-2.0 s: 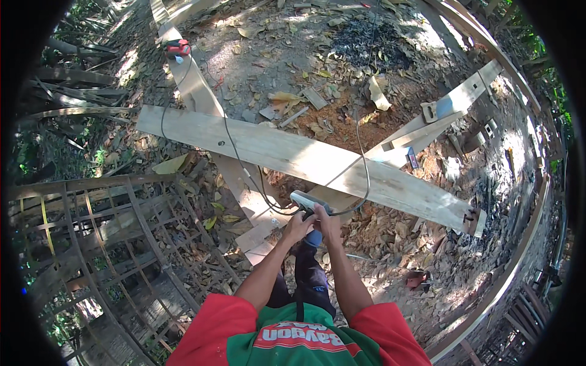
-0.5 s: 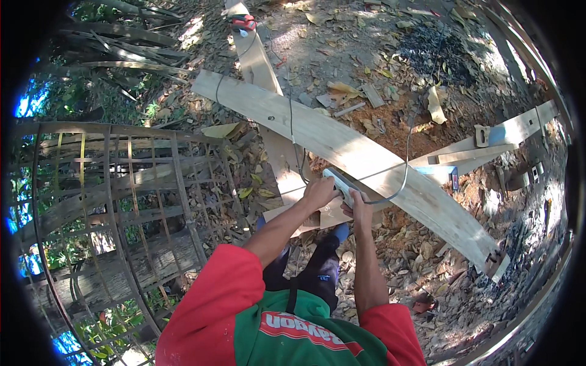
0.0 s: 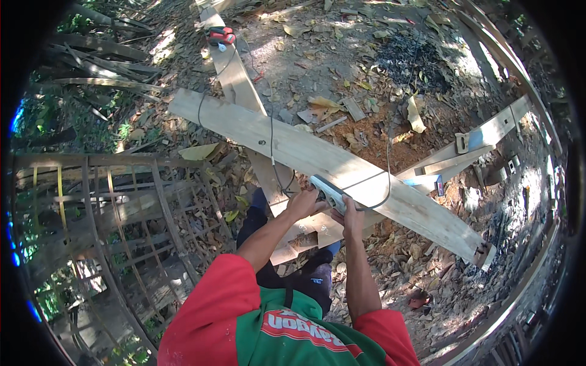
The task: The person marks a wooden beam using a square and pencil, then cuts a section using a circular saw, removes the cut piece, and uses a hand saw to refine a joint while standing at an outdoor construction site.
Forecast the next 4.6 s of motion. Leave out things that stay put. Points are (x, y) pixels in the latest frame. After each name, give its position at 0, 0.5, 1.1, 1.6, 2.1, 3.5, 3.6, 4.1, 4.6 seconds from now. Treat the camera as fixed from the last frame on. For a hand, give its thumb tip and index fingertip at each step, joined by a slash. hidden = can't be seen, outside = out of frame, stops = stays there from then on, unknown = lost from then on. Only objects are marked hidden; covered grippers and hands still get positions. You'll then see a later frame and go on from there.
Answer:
white power strip: (331, 194) (315, 176) (299, 172) (278, 161) (284, 161) (275, 34) (277, 29) (283, 34) (288, 38)
bunch of black power cords with plugs: (273, 161) (261, 141) (251, 136) (245, 125) (254, 124) (253, 136) (248, 136) (226, 140) (203, 144)
left hand: (326, 204)/(314, 197) (315, 185)/(302, 185) (290, 162)/(283, 169) (274, 153)/(270, 160) (282, 153)/(272, 161) (226, 180)/(228, 181) (223, 181)/(223, 181) (213, 184)/(216, 181) (182, 194)/(186, 192)
right hand: (346, 198)/(342, 198) (331, 179)/(332, 183) (310, 179)/(312, 182) (289, 172)/(290, 173) (297, 166)/(296, 169) (293, 113)/(294, 119) (302, 146)/(298, 149) (319, 181)/(315, 175) (325, 184)/(320, 176)

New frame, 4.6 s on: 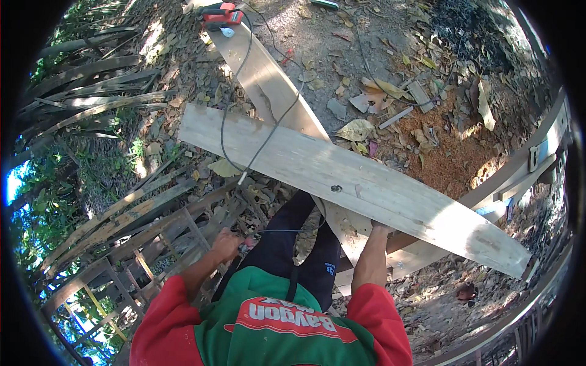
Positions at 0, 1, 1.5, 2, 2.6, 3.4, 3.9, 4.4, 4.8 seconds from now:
bunch of black power cords with plugs: (244, 178) (74, 55) (205, 52) outside (265, 61) (252, 62) (233, 54) (248, 59) (248, 59)
left hand: (235, 251)/(239, 246) (42, 92)/(44, 79) (185, 3)/outside unknown
right hand: (401, 213)/(394, 198) (399, 225)/(387, 222) (372, 195)/(366, 200) (367, 185)/(363, 190) (360, 179)/(358, 186) (371, 185)/(370, 193) (361, 190)/(360, 197) (349, 210)/(347, 213) (336, 290)/(328, 286)

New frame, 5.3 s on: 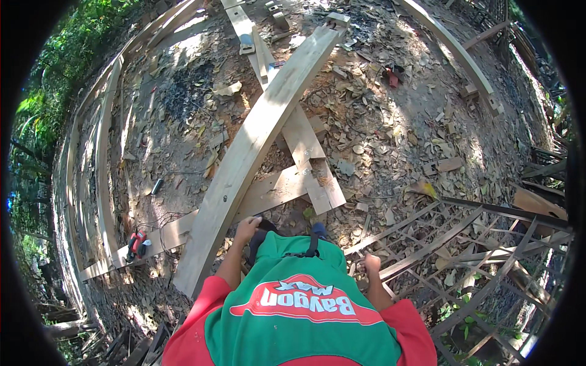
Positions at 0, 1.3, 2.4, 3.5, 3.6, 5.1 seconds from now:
left hand: (260, 218)/(259, 221) (262, 261)/(263, 267) (261, 243)/(261, 246) (254, 242)/(254, 246) (253, 241)/(254, 245) (369, 169)/(362, 176)
right hand: (365, 250)/(362, 259) (332, 212)/(333, 216) (343, 207)/(344, 213) (343, 219)/(344, 222) (345, 219)/(345, 222) (442, 178)/(440, 185)

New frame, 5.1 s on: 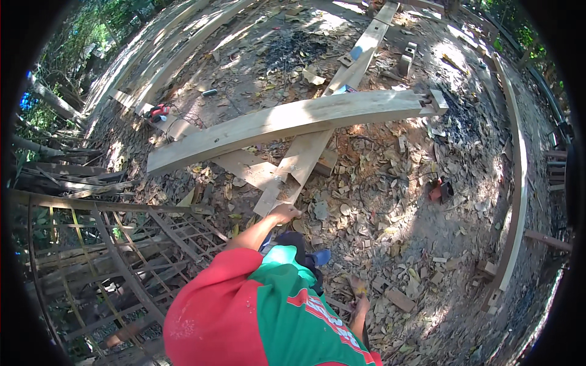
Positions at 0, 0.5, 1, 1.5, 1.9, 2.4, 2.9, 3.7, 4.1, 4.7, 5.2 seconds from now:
wide pale wooden beam with notched end: (288, 119) (288, 119) (288, 119) (288, 119) (307, 151) (305, 149) (303, 184) (311, 192) (317, 213) (349, 238) (409, 273)
left hand: (302, 215)/(297, 215) (285, 227)/(283, 234) (317, 166)/(315, 173) (313, 173)/(318, 180) (352, 149)/(360, 153) (361, 133)/(361, 128) (362, 168)/(364, 163) (358, 201)/(362, 190) (370, 226)/(373, 216) (420, 251)/(423, 245) (448, 263)/(450, 263)
right hand: (364, 292)/(357, 295) (375, 257)/(370, 261) (395, 176)/(392, 182) (387, 106)/(390, 110) (384, 104)/(386, 107) (386, 106)/(389, 112) (403, 151)/(398, 152) (398, 177)/(398, 184) (411, 198)/(413, 204) (457, 221)/(457, 226) (480, 240)/(479, 245)

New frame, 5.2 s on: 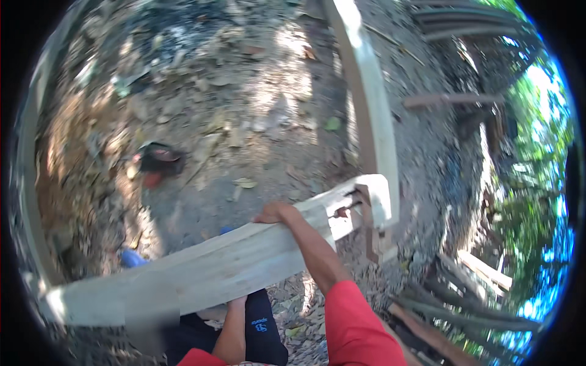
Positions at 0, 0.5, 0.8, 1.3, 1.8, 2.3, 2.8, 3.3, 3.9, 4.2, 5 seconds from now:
wide pale wooden beam with notched end: (211, 271) (232, 273) (242, 278) (244, 284) (159, 292) (146, 296) (139, 294) (221, 272) (291, 250) (304, 240) (283, 231)
left hand: (220, 273)/(232, 264) (245, 275)/(257, 268) (255, 277)/(265, 270) (274, 274)/(284, 267) (241, 298)/(254, 300) (112, 307)/(118, 296) (109, 308)/(114, 295) (156, 273)/(168, 263) (236, 250)/(249, 245) (249, 246)/(261, 239) (251, 240)/(260, 232)
right hand: (255, 219)/(270, 217) (288, 220)/(298, 219) (298, 222)/(309, 222) (311, 211)/(317, 211) (252, 226)/(262, 224) (155, 255)/(178, 256) (156, 257)/(182, 257) (210, 233)/(231, 232) (324, 200)/(330, 204) (299, 198)/(311, 198) (303, 194)/(311, 195)

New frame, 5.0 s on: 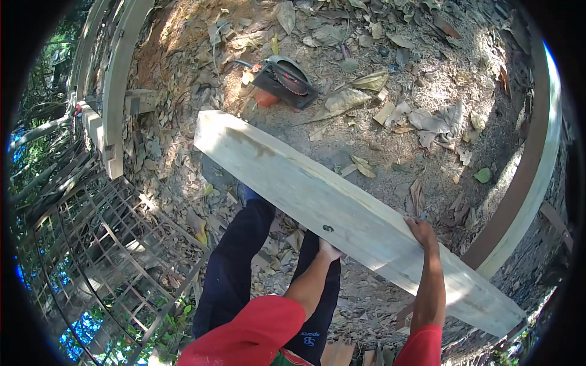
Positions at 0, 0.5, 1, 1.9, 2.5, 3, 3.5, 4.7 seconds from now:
wide pale wooden beam with notched end: (362, 229) (349, 219) (364, 246) (381, 266) (408, 274) (402, 259) (407, 264) (434, 237)
left hand: (323, 222)/(338, 219) (247, 177)/(261, 172) (229, 184)/(244, 181) (255, 209)/(270, 206) (278, 215)/(293, 212) (301, 220)/(314, 214) unknown
right hand: (407, 218)/(413, 223) (343, 177)/(356, 190) (324, 189)/(339, 200) (330, 210)/(335, 215) (415, 236)/(413, 237) (427, 234)/(431, 236) (428, 232)/(430, 234) (463, 298)/(455, 311)

